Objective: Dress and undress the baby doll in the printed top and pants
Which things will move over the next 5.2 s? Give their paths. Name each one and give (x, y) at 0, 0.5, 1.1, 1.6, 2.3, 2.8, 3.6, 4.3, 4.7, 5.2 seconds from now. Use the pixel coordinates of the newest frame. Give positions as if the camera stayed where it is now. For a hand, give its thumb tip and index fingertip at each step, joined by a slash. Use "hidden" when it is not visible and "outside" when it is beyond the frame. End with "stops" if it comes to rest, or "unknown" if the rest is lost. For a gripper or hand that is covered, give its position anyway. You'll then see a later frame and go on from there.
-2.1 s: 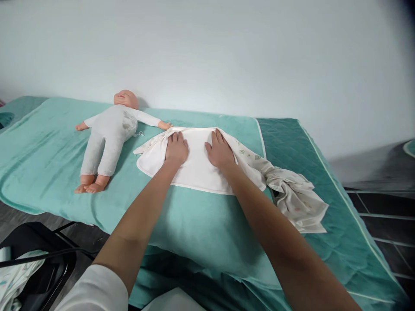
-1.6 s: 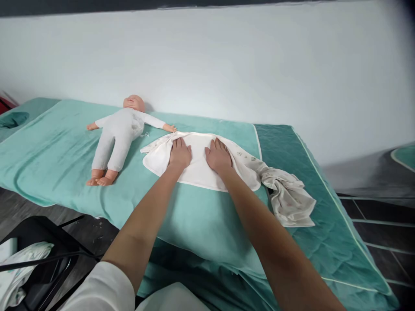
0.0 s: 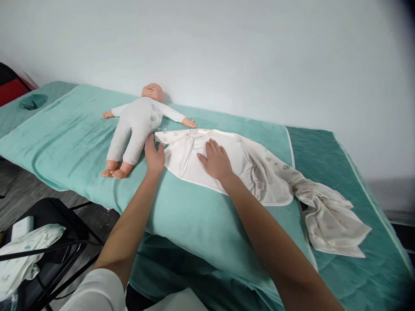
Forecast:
baby doll with white body: (140, 117) (140, 117) (140, 117) (140, 117) (140, 117) (140, 117) (140, 117) (142, 122) (147, 109) (229, 149)
printed long-sleeved baby top: (220, 164) (222, 163) (222, 163) (224, 163) (221, 164) (214, 161) (211, 161) (213, 165) stops
left hand: (160, 144)/(155, 133) (169, 147)/(172, 142) (168, 147)/(171, 142) (168, 147)/(170, 141) (193, 149)/(193, 138) (193, 147)/(194, 136) (183, 145)/(186, 140) (127, 119)/(134, 128) (131, 107)/(142, 117) (226, 151)/(220, 147)
right hand: (199, 154)/(206, 143) (204, 171)/(203, 158) (283, 169)/(288, 170) (279, 164)/(278, 155) (248, 167)/(249, 156) (221, 166)/(224, 155) (223, 149)/(222, 142) (150, 99)/(161, 98) (159, 77)/(172, 77) (242, 113)/(253, 109)

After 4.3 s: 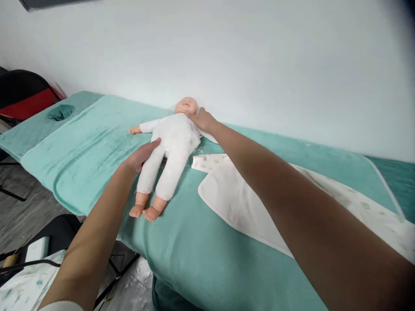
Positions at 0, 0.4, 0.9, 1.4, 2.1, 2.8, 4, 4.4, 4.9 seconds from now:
baby doll with white body: (174, 141) (188, 130) (314, 196) (317, 204) (307, 201) (308, 201) (315, 196) (312, 198) (319, 201)
printed long-sleeved baby top: (266, 206) (266, 206) (266, 206) (266, 206) (240, 193) (240, 193) (260, 185) (266, 179) (291, 180)
left hand: (161, 139)/(165, 147) (175, 130)/(182, 140) (343, 219)/(300, 193) (299, 196)/(278, 198) (236, 171)/(232, 165) (224, 162)/(222, 165) (282, 161)/(278, 165) (305, 170)/(307, 173) (320, 203)/(315, 187)
right hand: (186, 115)/(195, 112) (205, 92)/(215, 90) (329, 144)/(336, 135) (310, 146)/(310, 139) (245, 163)/(248, 156) (241, 169)/(246, 164) (360, 192)/(347, 174) (348, 193)/(330, 170) (349, 193)/(332, 172)

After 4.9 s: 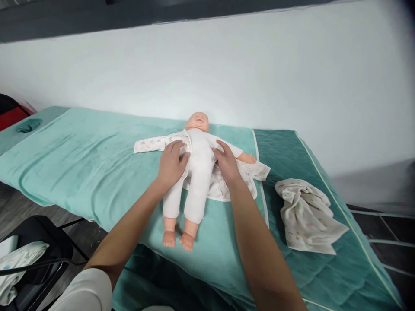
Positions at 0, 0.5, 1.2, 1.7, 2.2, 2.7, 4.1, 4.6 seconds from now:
baby doll with white body: (195, 155) (195, 156) (190, 156) (184, 154) (185, 155) (185, 157) (187, 160) (187, 160)
printed long-sleeved baby top: (178, 145) (179, 153) (221, 173) (217, 165) (214, 161) (208, 154) (184, 155) (179, 156)
left hand: (187, 154)/(188, 146) (205, 135)/(205, 132) (229, 147)/(236, 143) (216, 142)/(222, 141) (217, 145)/(222, 137) (206, 131)/(213, 133) (160, 178)/(163, 171) (159, 179)/(163, 172)
right hand: (212, 149)/(216, 141) (220, 146)/(220, 145) (253, 162)/(249, 163) (262, 148)/(257, 154) unknown

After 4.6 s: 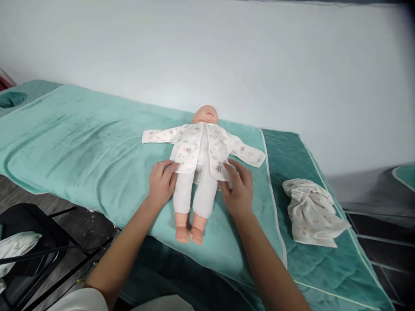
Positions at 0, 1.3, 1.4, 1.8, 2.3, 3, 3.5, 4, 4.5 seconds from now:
baby doll with white body: (202, 154) (209, 150) (210, 149) (210, 145) stops
printed long-sleeved baby top: (202, 149) (207, 146) (208, 146) (205, 145) (205, 144) (207, 144) stops
left hand: (174, 171)/(179, 165) (193, 137)/(195, 139) (195, 136)/(196, 137) (176, 126)/(181, 128) (156, 122)/(159, 123) (149, 125)/(146, 121) (178, 155)/(183, 151) (185, 167)/(187, 150) (184, 161)/(186, 160)
right hand: (223, 176)/(223, 163) (229, 145)/(224, 144) (230, 144)/(224, 144) (248, 140)/(241, 143) (256, 147)/(255, 145) unknown

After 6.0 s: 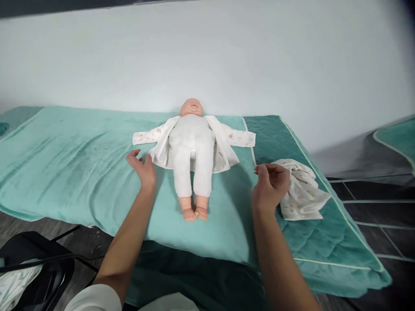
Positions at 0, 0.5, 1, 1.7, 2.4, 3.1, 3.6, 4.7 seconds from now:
printed baby pants: (301, 190) (291, 191) (230, 173) (158, 167) (130, 168) hidden (162, 182) (172, 184)
left hand: (148, 156)/(140, 151) (155, 167)/(157, 163) (198, 194)/(199, 166) (158, 167)/(159, 155) (122, 105)/(122, 127) unknown
right hand: (264, 166)/(267, 167) (275, 173)/(286, 168) (248, 139)/(249, 146) (180, 185)/(186, 175) (154, 147)/(147, 140) unknown

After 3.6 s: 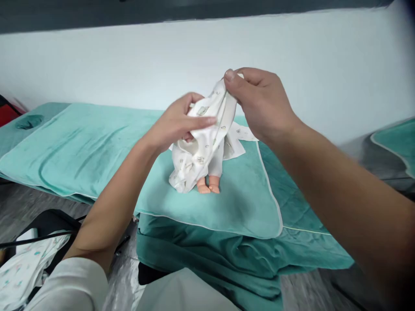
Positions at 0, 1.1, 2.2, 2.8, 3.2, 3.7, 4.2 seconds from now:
printed baby pants: (202, 138) (201, 152) (213, 151) (213, 180) (210, 192) (216, 187) (215, 171)
left hand: (210, 111)/(199, 107) (206, 122)/(204, 122) (216, 139)/(216, 136) (213, 171)/(215, 171) (213, 180)/(217, 178) (225, 178)/(221, 174) (219, 161)/(219, 158)
right hand: (221, 73)/(228, 97) (203, 144)/(200, 145) (226, 117)/(212, 122) (220, 168)/(214, 168) (217, 184)/(214, 182) (228, 177)/(225, 175) (227, 165)/(231, 163)

